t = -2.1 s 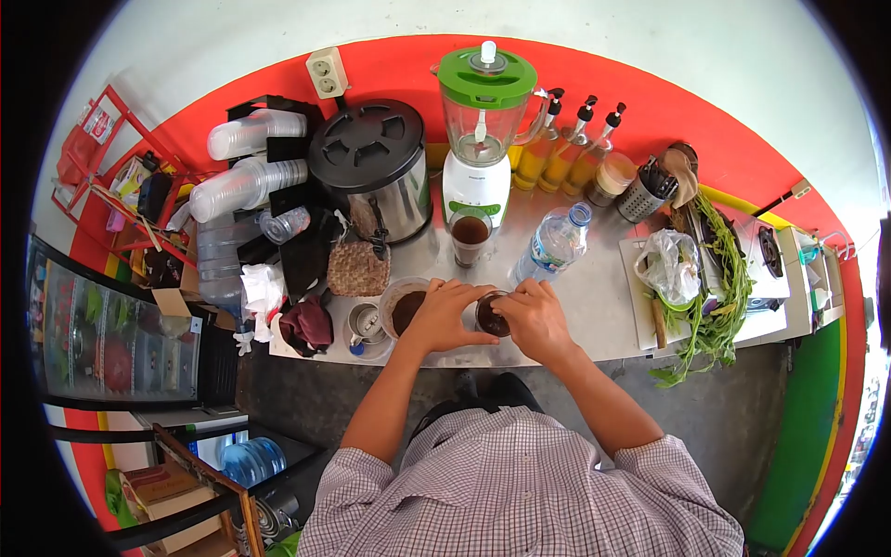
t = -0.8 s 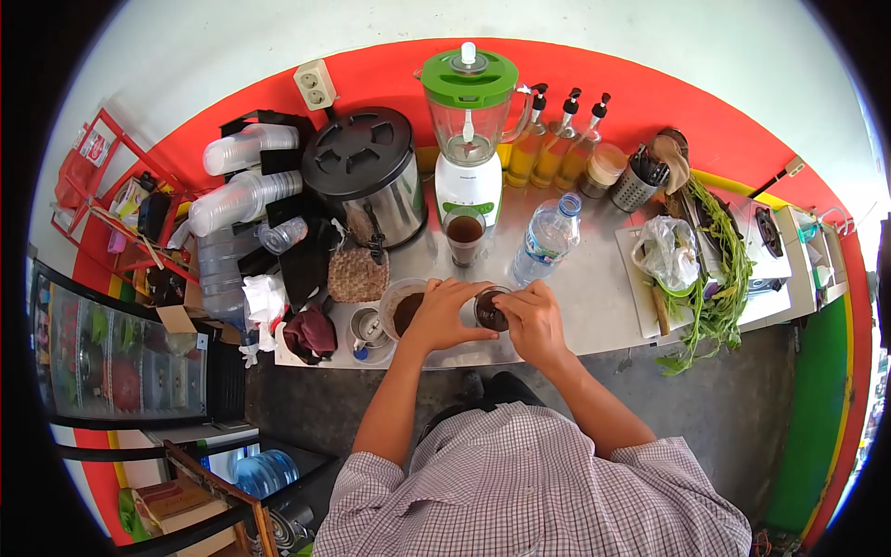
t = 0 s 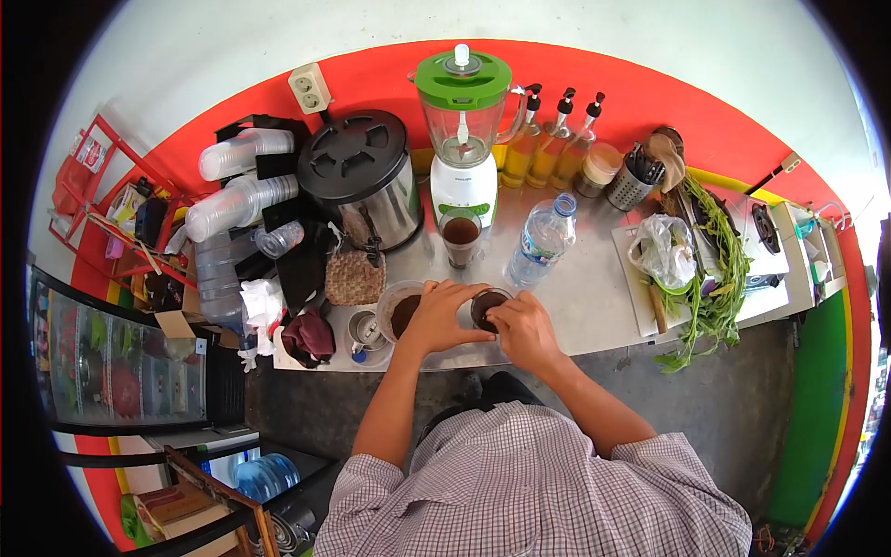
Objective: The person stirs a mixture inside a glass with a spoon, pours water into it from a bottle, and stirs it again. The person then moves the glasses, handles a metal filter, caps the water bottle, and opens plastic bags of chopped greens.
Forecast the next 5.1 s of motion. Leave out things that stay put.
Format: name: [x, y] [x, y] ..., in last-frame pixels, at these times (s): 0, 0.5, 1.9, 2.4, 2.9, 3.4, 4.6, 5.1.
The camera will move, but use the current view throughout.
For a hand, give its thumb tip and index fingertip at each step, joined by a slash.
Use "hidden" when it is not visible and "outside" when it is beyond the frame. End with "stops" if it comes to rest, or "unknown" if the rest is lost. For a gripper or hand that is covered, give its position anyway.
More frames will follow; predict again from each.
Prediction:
right hand: [497, 322]/[491, 316] [493, 314]/[487, 308] [524, 301]/[522, 301] [521, 315]/[518, 309] [523, 315]/[521, 312] [520, 316]/[518, 314] stops

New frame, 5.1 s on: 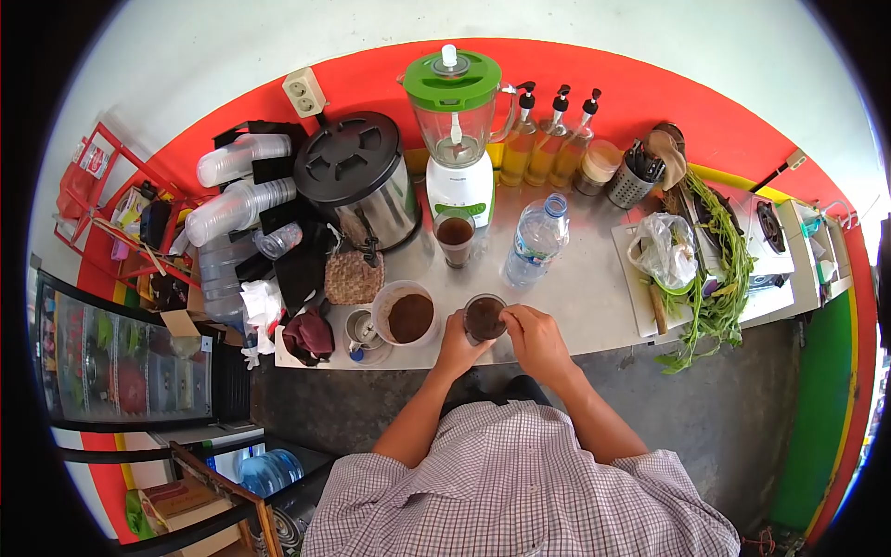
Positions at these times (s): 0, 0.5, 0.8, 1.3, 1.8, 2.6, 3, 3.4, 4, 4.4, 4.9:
left hand: [493, 343]/[478, 314] [489, 341]/[473, 309] [493, 345]/[473, 302] [509, 338]/[482, 280] [503, 335]/[496, 287] [503, 338]/[495, 288] stops

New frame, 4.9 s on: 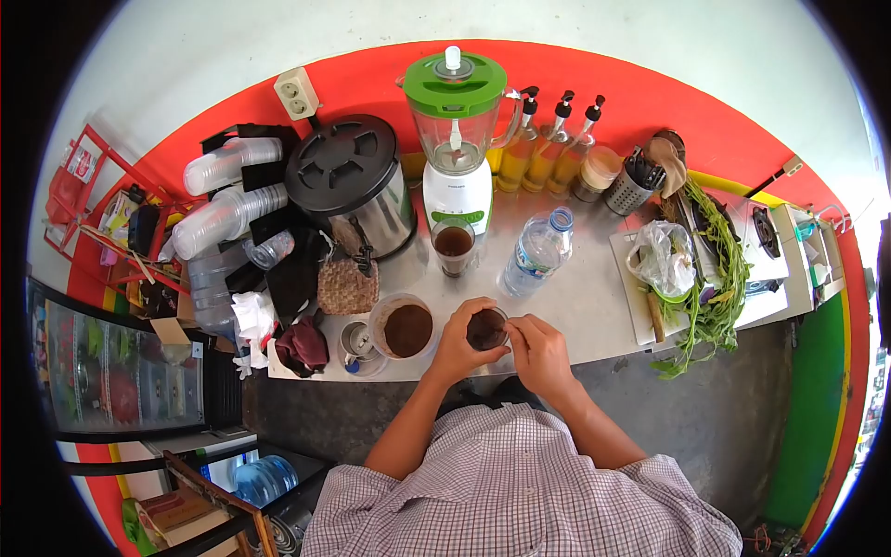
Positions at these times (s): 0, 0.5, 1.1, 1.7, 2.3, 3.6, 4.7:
left hand: [503, 351]/[491, 305] [503, 352]/[491, 305] [506, 352]/[491, 305] [498, 357]/[484, 302] [498, 357]/[474, 284] [491, 361]/[482, 303] [499, 359]/[493, 298]
right hand: [514, 329]/[511, 326] [512, 332]/[509, 328] [512, 332]/[510, 327] [501, 339]/[501, 335] [494, 334]/[495, 331] [506, 341]/[505, 337] [509, 337]/[506, 332]

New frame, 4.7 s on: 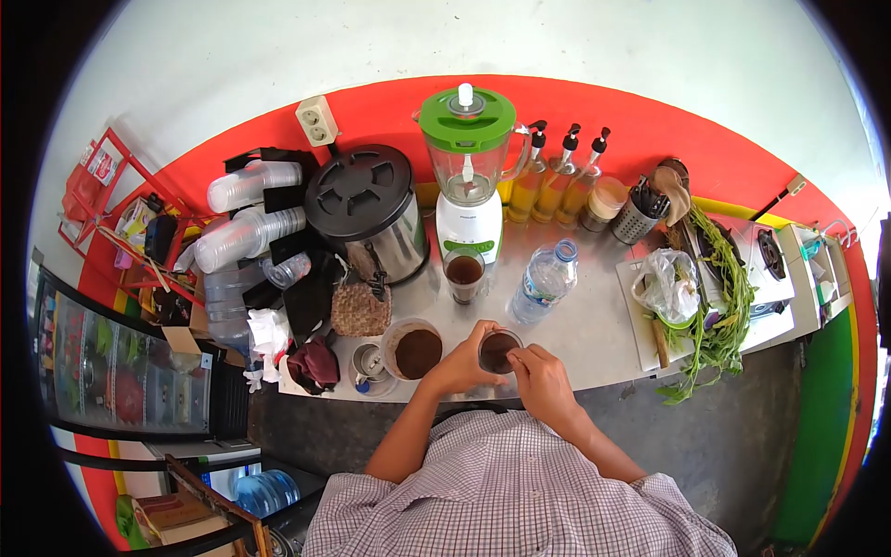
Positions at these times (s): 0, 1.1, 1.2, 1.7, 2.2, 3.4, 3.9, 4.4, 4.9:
left hand: [505, 383]/[501, 325] [504, 385]/[494, 331] [507, 384]/[493, 332] [504, 384]/[500, 330] [514, 384]/[498, 333] [517, 372]/[502, 322] stops
right hand: [515, 362]/[512, 357] [520, 355]/[517, 352] [520, 358]/[518, 355] [521, 358]/[520, 355] [523, 350]/[522, 345] [527, 355]/[526, 353] [532, 348]/[529, 346] [529, 340]/[526, 339] [510, 340]/[515, 339]

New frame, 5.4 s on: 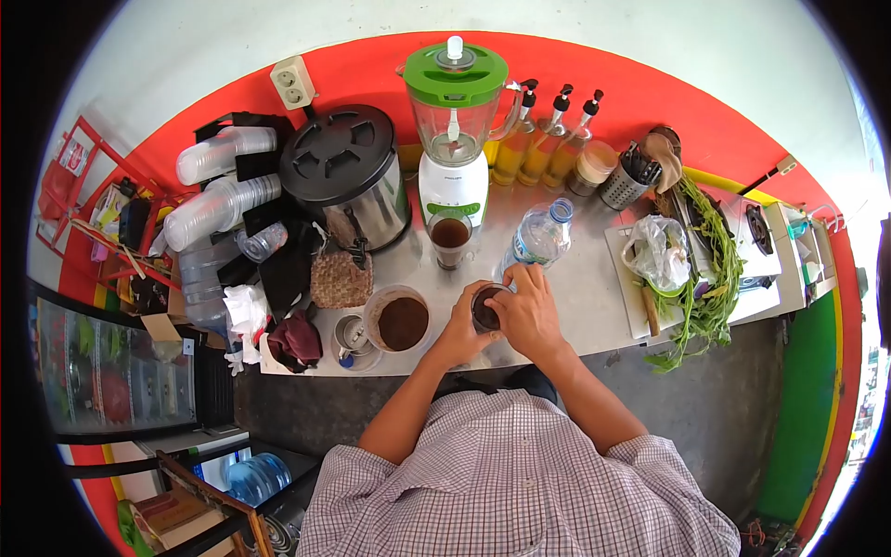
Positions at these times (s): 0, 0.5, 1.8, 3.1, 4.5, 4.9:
left hand: [504, 334]/[489, 281] [504, 336]/[488, 281] [505, 336]/[490, 286] [510, 332]/[482, 287] [503, 318]/[466, 281] [499, 325]/[457, 267]
right hand: [490, 306]/[496, 304] [494, 306]/[500, 303] [494, 303]/[497, 297] [508, 321]/[511, 311] [506, 312]/[502, 301] [516, 309]/[508, 290]

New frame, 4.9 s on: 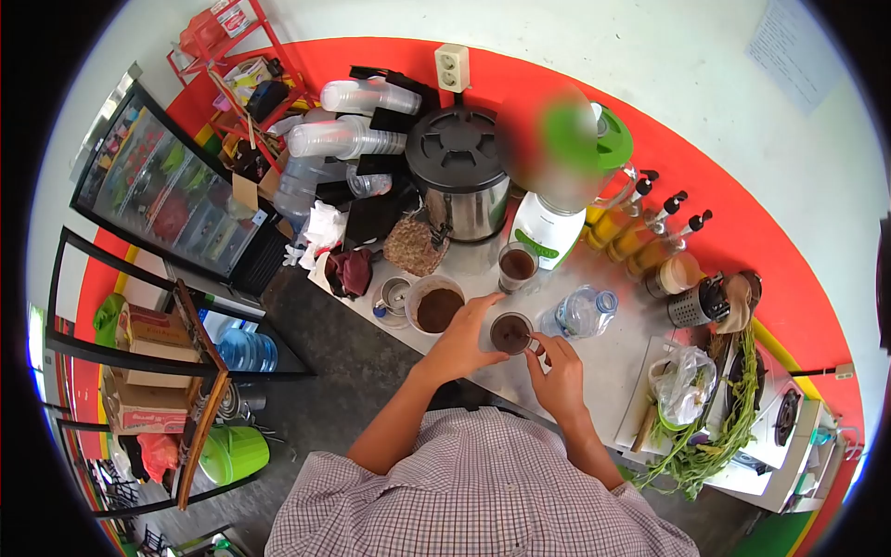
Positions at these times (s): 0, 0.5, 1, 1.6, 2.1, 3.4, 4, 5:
glass of dark coffee mixture: [508, 331] [513, 337] [513, 337] [513, 337] [513, 337] [508, 332] [513, 267] [507, 243]
glass of brown coffee: [515, 267] [515, 267] [509, 268] [479, 251] [463, 244] stops
left hand: [506, 359]/[502, 296] [444, 320]/[433, 275] [448, 324]/[443, 270] [450, 319]/[443, 270] [450, 316]/[444, 270] [453, 306]/[443, 272] stops
right hand: [528, 356]/[531, 338] [511, 327]/[526, 294] [508, 291]/[518, 237] [482, 268]/[485, 224] [464, 263]/[477, 218] [499, 351]/[513, 304] [502, 280]/[519, 239] [497, 254]/[513, 212]

